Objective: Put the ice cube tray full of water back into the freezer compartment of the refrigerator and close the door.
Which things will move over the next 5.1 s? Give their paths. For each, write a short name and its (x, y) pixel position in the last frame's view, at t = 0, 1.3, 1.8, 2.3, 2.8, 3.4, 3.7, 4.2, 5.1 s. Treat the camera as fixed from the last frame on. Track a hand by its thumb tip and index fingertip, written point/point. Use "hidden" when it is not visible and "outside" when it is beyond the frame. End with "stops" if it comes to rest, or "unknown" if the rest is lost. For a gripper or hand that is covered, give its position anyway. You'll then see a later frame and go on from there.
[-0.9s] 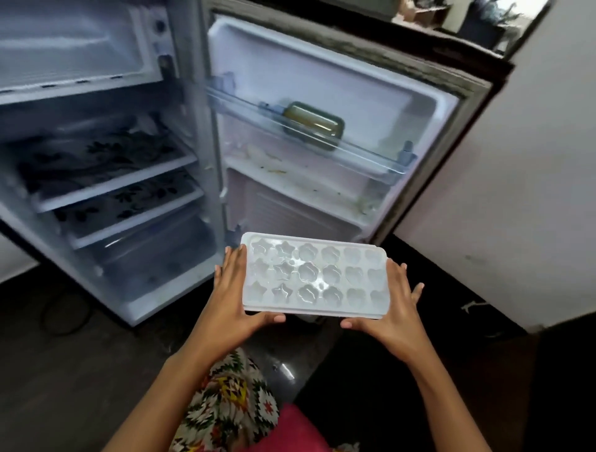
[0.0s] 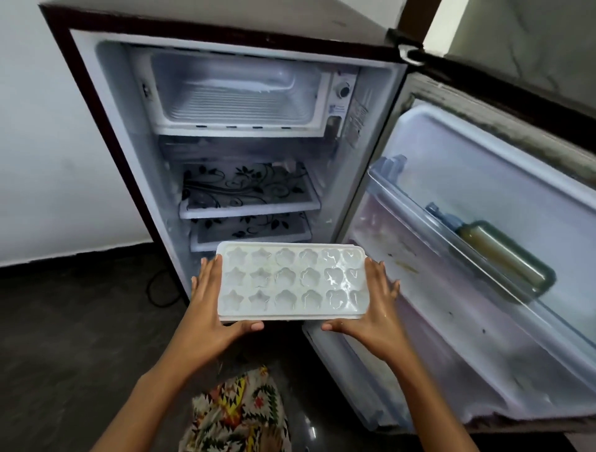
white ice cube tray: (292, 280) (237, 114) (240, 102) stops
maroon refrigerator door: (466, 270) (466, 270) (466, 270) (466, 270) (466, 270) (466, 270) (466, 270) (466, 270) (438, 281)
left hand: (271, 326)/(222, 248) (222, 137)/(199, 98) (218, 120)/(201, 90) (221, 117)/(191, 91) (216, 106)/(183, 76) (235, 160)/(210, 131) (262, 182)/(236, 146) (334, 236)/(313, 190) outside/(565, 308)
right hand: (318, 325)/(365, 251) (260, 145)/(274, 100) (262, 122)/(275, 86) (262, 117)/(272, 92) (258, 119)/(278, 95) (275, 157)/(291, 136) (303, 183)/(324, 154) (409, 247)/(436, 218) outside

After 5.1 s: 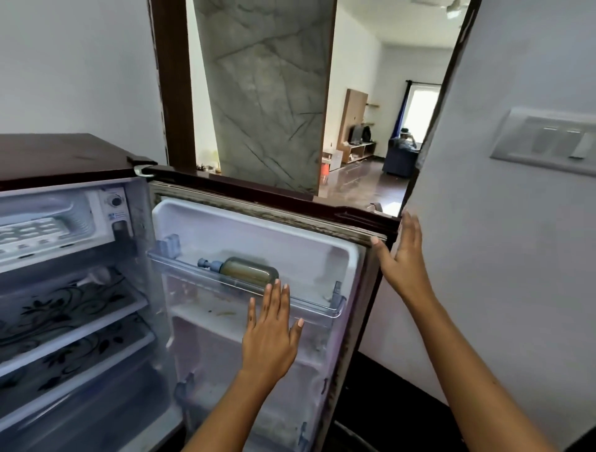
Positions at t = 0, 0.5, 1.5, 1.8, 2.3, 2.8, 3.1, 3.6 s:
maroon refrigerator door: (265, 312) (279, 322) (190, 400) (128, 416) (61, 399) (29, 365) (29, 347) (36, 315)
left hand: (302, 311)/(284, 286) (306, 321)/(277, 286) (94, 407)/(85, 374) outside outside outside outside outside
right hand: (374, 235)/(403, 206) (382, 248)/(392, 222) (282, 361)/(255, 340) (167, 431)/(138, 384) outside outside outside outside

